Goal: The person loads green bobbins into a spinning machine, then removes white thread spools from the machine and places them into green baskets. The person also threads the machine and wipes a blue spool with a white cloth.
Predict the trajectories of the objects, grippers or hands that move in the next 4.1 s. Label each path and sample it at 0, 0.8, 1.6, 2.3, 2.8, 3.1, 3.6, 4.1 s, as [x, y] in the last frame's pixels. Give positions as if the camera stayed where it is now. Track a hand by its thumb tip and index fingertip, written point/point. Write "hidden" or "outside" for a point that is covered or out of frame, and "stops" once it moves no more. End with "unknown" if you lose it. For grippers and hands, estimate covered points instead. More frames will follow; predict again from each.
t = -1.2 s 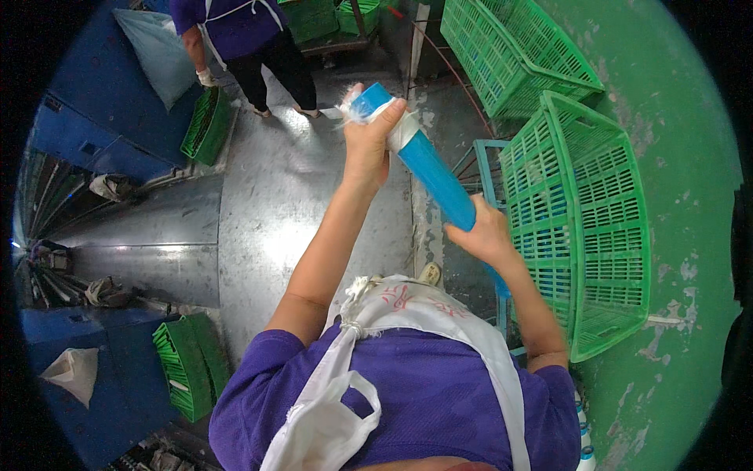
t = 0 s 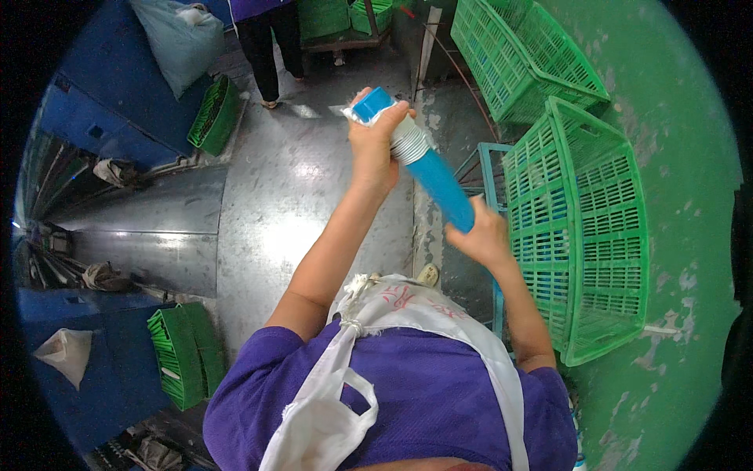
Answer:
blue plastic spool tube: [441, 188] [433, 215] [436, 212] [433, 199] [419, 192] [418, 187] [416, 220] [438, 212]
white wad of thread: [352, 113] [342, 119] [357, 113] [368, 102] [352, 106] [348, 111] [338, 106] [347, 96]
left hand: [400, 105]/[370, 89] [392, 116]/[348, 98] [383, 121]/[357, 90] [389, 115]/[359, 85] [370, 110]/[358, 91] [365, 110]/[346, 94] [358, 111]/[349, 97] [378, 99]/[346, 76]
right hand: [443, 258]/[443, 243] [440, 259]/[445, 243] [440, 260]/[447, 242] [448, 241]/[447, 228] [434, 230]/[438, 217] [434, 232]/[437, 215] [430, 255]/[414, 250] [436, 244]/[436, 228]

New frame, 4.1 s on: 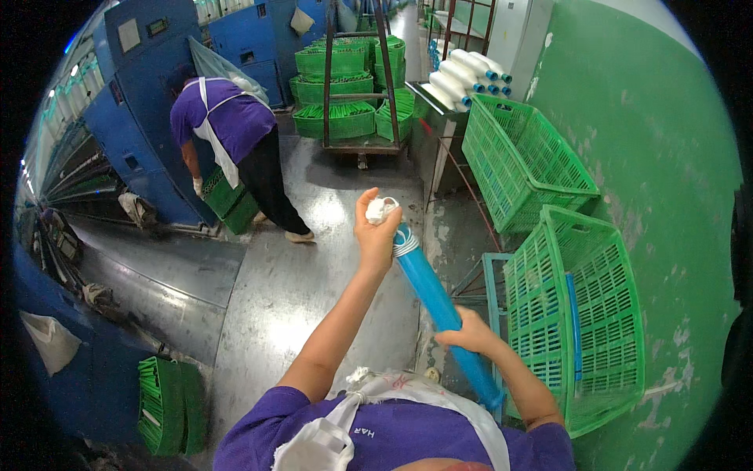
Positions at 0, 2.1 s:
blue plastic spool tube: [445, 313] [551, 295]
white wad of thread: [378, 211] [407, 340]
left hand: [402, 217]/[378, 193] [414, 347]/[411, 351]
right hand: [441, 341]/[442, 328] [528, 312]/[547, 306]

